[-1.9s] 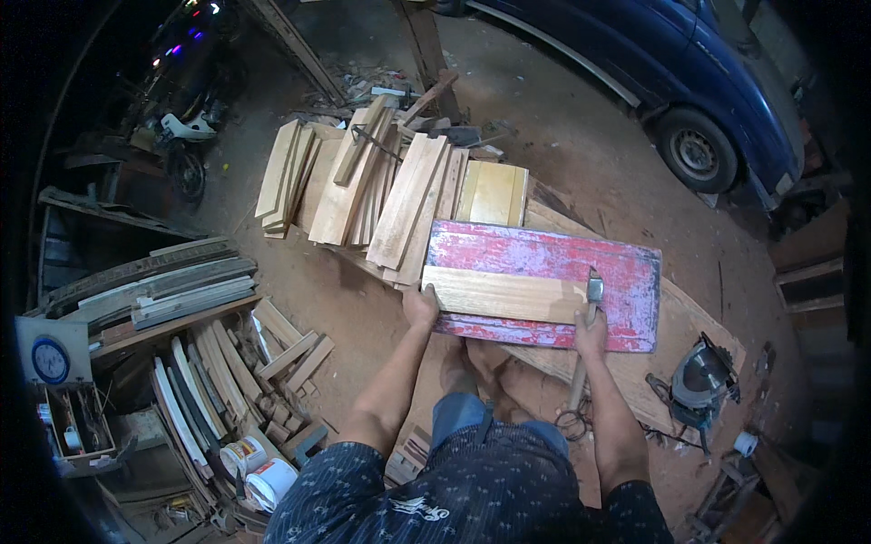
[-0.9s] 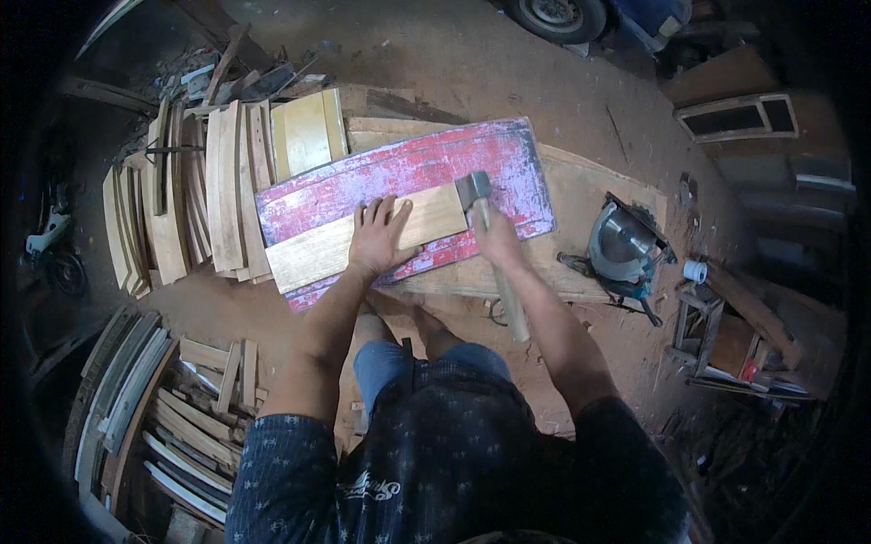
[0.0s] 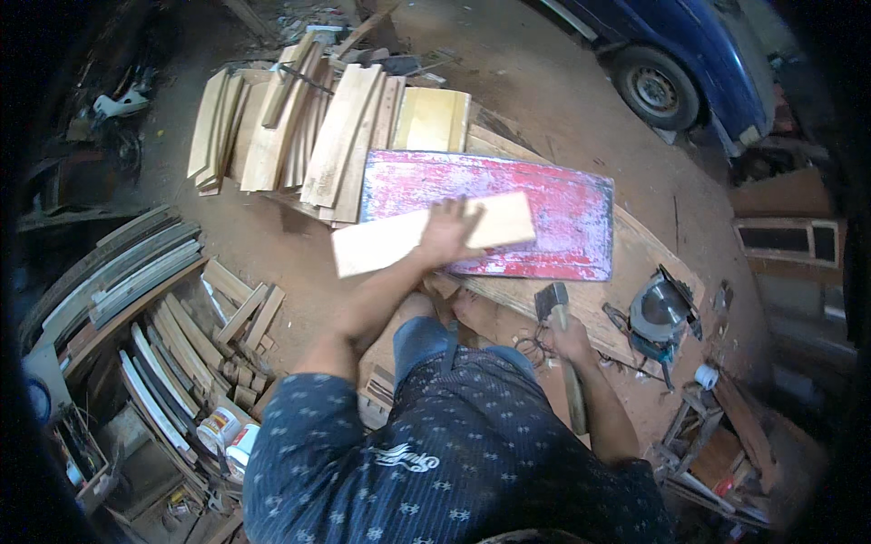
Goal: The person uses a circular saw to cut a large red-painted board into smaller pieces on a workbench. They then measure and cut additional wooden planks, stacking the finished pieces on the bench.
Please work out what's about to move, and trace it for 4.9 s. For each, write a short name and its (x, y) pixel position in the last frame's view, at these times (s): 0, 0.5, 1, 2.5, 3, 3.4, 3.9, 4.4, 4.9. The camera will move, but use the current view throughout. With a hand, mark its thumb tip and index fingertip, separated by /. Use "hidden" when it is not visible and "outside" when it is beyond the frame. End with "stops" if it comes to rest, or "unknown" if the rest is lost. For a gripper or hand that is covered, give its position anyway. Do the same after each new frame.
light wooden plank: (433, 234) (325, 159) (325, 147) (325, 147) (325, 147) (325, 147) hidden hidden hidden
wooden-handled hatchet: (565, 347) (503, 270) (315, 165) (299, 199) (299, 199) hidden hidden hidden hidden
red-painted board: (490, 215) (490, 215) (490, 215) (532, 205) (507, 232) (534, 238) (734, 314) (639, 288) (652, 308)
teal circular saw: (661, 317) (661, 317) (661, 317) (659, 311) (671, 313) (672, 345) (670, 446) (653, 485) (674, 452)
left hand: (479, 250)/(475, 204) (383, 161)/(363, 146) (325, 197)/(311, 178) (516, 328)/(468, 279) (417, 228)/(403, 216) (378, 227)/(388, 243) (767, 368)/(756, 348) (599, 244)/(586, 239) (611, 277)/(597, 254)
right hand: (552, 315)/(558, 309) (492, 248)/(490, 247) (455, 210)/(459, 207) (633, 346)/(636, 341) (644, 339)/(651, 324) (669, 343)/(672, 345) (652, 442)/(654, 434) (623, 486)/(626, 478) (641, 462)/(643, 457)

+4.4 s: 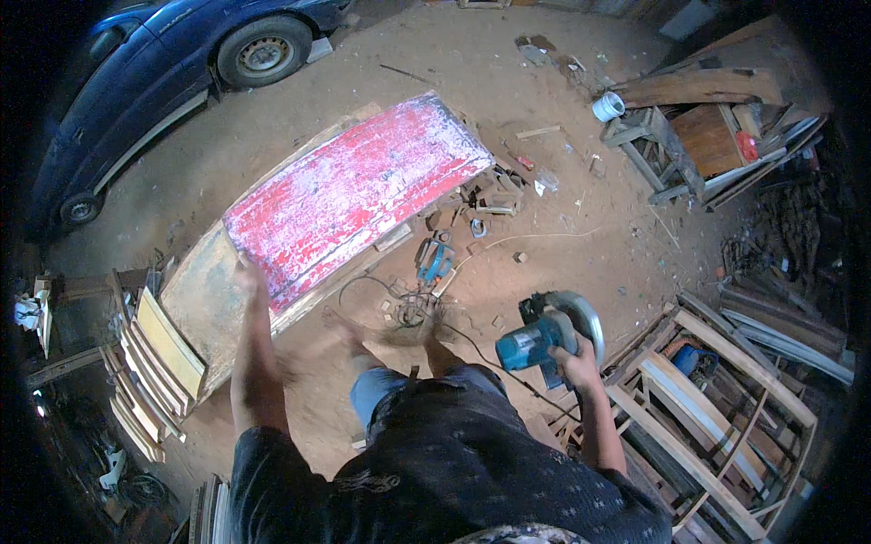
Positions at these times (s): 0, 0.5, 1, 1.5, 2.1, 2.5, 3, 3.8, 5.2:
red-painted board: (354, 194) (389, 186) (392, 192) (390, 190) (387, 189) (384, 194) (377, 200) (350, 227) (316, 204)
teal circular saw: (553, 339) (497, 286) (409, 223) (392, 196) (375, 171) (351, 151) (322, 131) (302, 101) (525, 297)
left hand: (249, 247)/(255, 248) (295, 238)/(269, 245) (304, 225)/(269, 246) (305, 228)/(270, 247) (307, 228)/(272, 246) (309, 230)/(274, 248) (310, 231)/(276, 249) (309, 228)/(275, 249) (265, 230)/(257, 234)
right hand: (555, 359)/(558, 340) (522, 321)/(524, 311) (447, 282)/(457, 267) (432, 265)/(442, 246) (417, 238)/(428, 228) (401, 211)/(409, 206) (379, 175)/(385, 170) (347, 133)/(355, 124) (492, 300)/(496, 302)

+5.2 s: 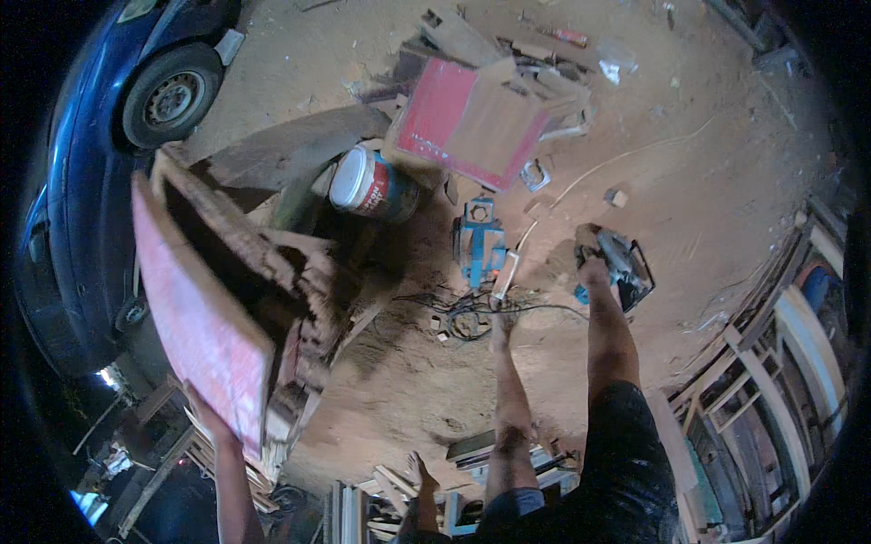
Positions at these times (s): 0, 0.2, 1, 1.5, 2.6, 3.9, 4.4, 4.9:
red-painted board: (204, 320) (151, 376) (244, 313) (133, 442) outside (217, 472) (215, 466) (222, 463)
teal circular saw: (615, 271) (565, 254) (565, 254) hidden hidden hidden hidden hidden
left hand: (177, 402)/(185, 389) (176, 402)/(191, 382) (193, 390)/(194, 400) (190, 426)/(187, 406) outside outside outside outside
right hand: (562, 263)/(568, 262) (516, 244)/(531, 229) (430, 172)/(427, 175) (102, 395)/(129, 388) outside/(140, 528) (196, 444)/(207, 426) (202, 443)/(210, 426) (210, 439)/(218, 422)

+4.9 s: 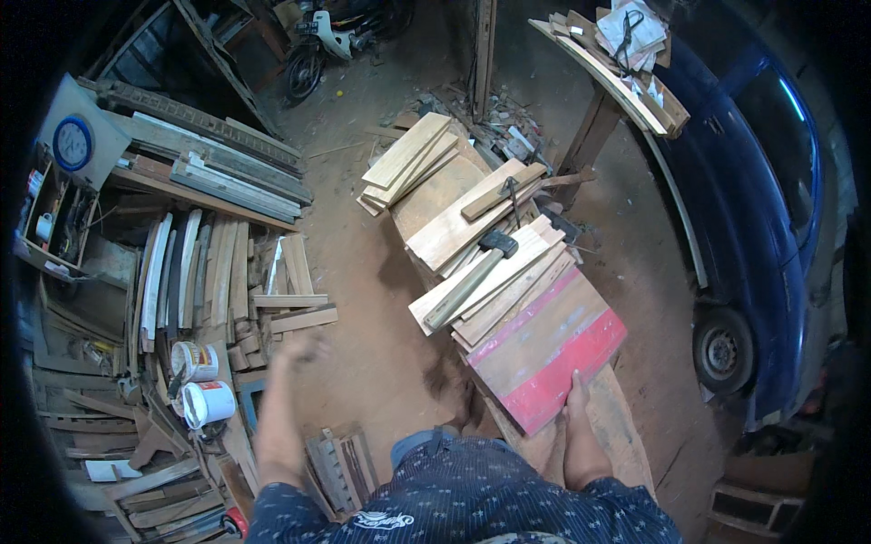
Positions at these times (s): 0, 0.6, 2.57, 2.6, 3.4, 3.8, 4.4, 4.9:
red-painted board: (547, 350) (582, 412) (570, 435) stops
yellow board: hidden (545, 335) (581, 419) (581, 419) (581, 422) (572, 428) (568, 428) (561, 432)
left hand: (314, 334)/(322, 342) (492, 366)/(481, 369) (526, 455)/(526, 460) (526, 455)/(526, 460) (525, 466)/(521, 463) (501, 448)/(497, 441) (497, 448)/(494, 442) (497, 443)/(489, 432)
right hand: (575, 369)/(571, 370) (610, 444)/(614, 450) (617, 492)/(624, 484) (622, 482)/(629, 474) (617, 379)/(622, 365) (619, 406)/(623, 402) (622, 410)/(625, 407) (630, 422)/(633, 421)

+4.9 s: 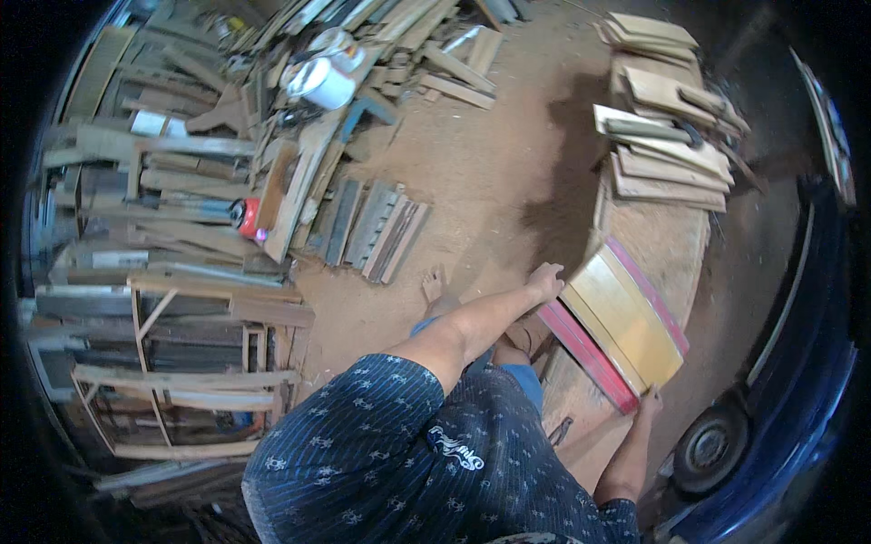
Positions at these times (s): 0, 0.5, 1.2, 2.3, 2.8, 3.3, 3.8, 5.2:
turquoise tape measure: (261, 234) (261, 234) (262, 242) (503, 344) (605, 397) (673, 380) (682, 391) (661, 412)
left hand: (561, 281)/(561, 267) (322, 259)/(316, 256) (268, 241)/(264, 240) (480, 321)/(485, 327) (531, 273)/(534, 277) (574, 340)/(583, 311) (564, 342)/(576, 312) (498, 304)/(492, 298)
right hand: (654, 385)/(653, 389) (589, 410)/(606, 415) (482, 372)/(505, 376) (482, 341)/(506, 327) (580, 391)/(589, 369) (657, 376)/(661, 362) (664, 381)/(672, 368) (634, 399)/(660, 377)

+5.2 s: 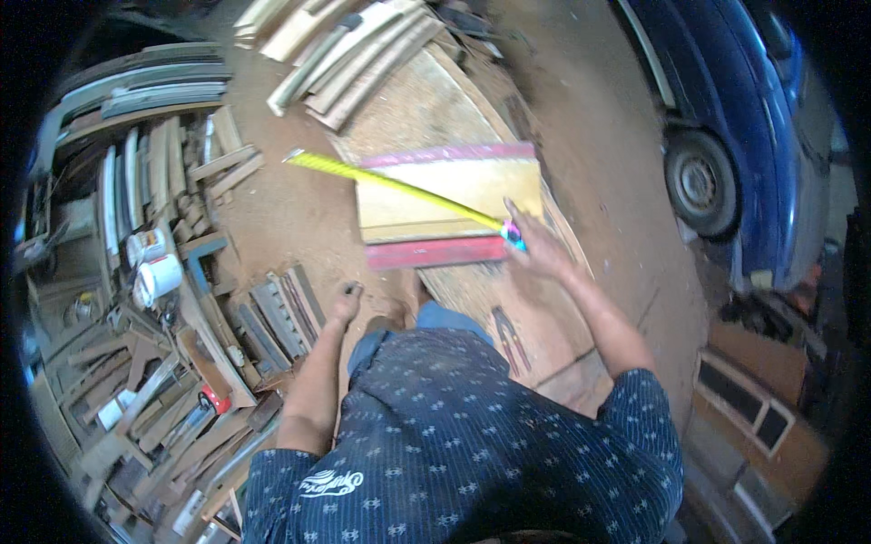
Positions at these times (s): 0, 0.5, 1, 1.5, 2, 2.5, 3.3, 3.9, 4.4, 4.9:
red-painted board: (449, 211) (449, 211) (447, 216) (327, 305) (291, 335) (283, 321) stops
yellow board: (449, 199) (449, 199) (438, 203) (304, 303) (272, 337) (252, 343) stops
turquoise tape measure: (513, 237) (520, 288) (540, 302) (531, 324) (485, 372) (443, 379) (420, 341) (393, 306) (426, 342) (408, 274)
left hand: (358, 288)/(355, 288) (352, 269)/(348, 271) (390, 223)/(387, 219) (278, 345)/(277, 334) (271, 369)/(274, 363) (276, 373)/(287, 373) (299, 408)/(307, 408) (324, 441)/(330, 441) (256, 401)/(263, 399) (267, 339)/(271, 335)
right hand: (508, 244)/(508, 203) (512, 281)/(519, 273) (542, 295)/(549, 295) (534, 314)/(537, 314) (480, 365)/(493, 360) (429, 373)/(447, 360) (411, 338)/(428, 327) (387, 302)/(397, 297) (430, 338)/(436, 336) (408, 265)/(415, 267)

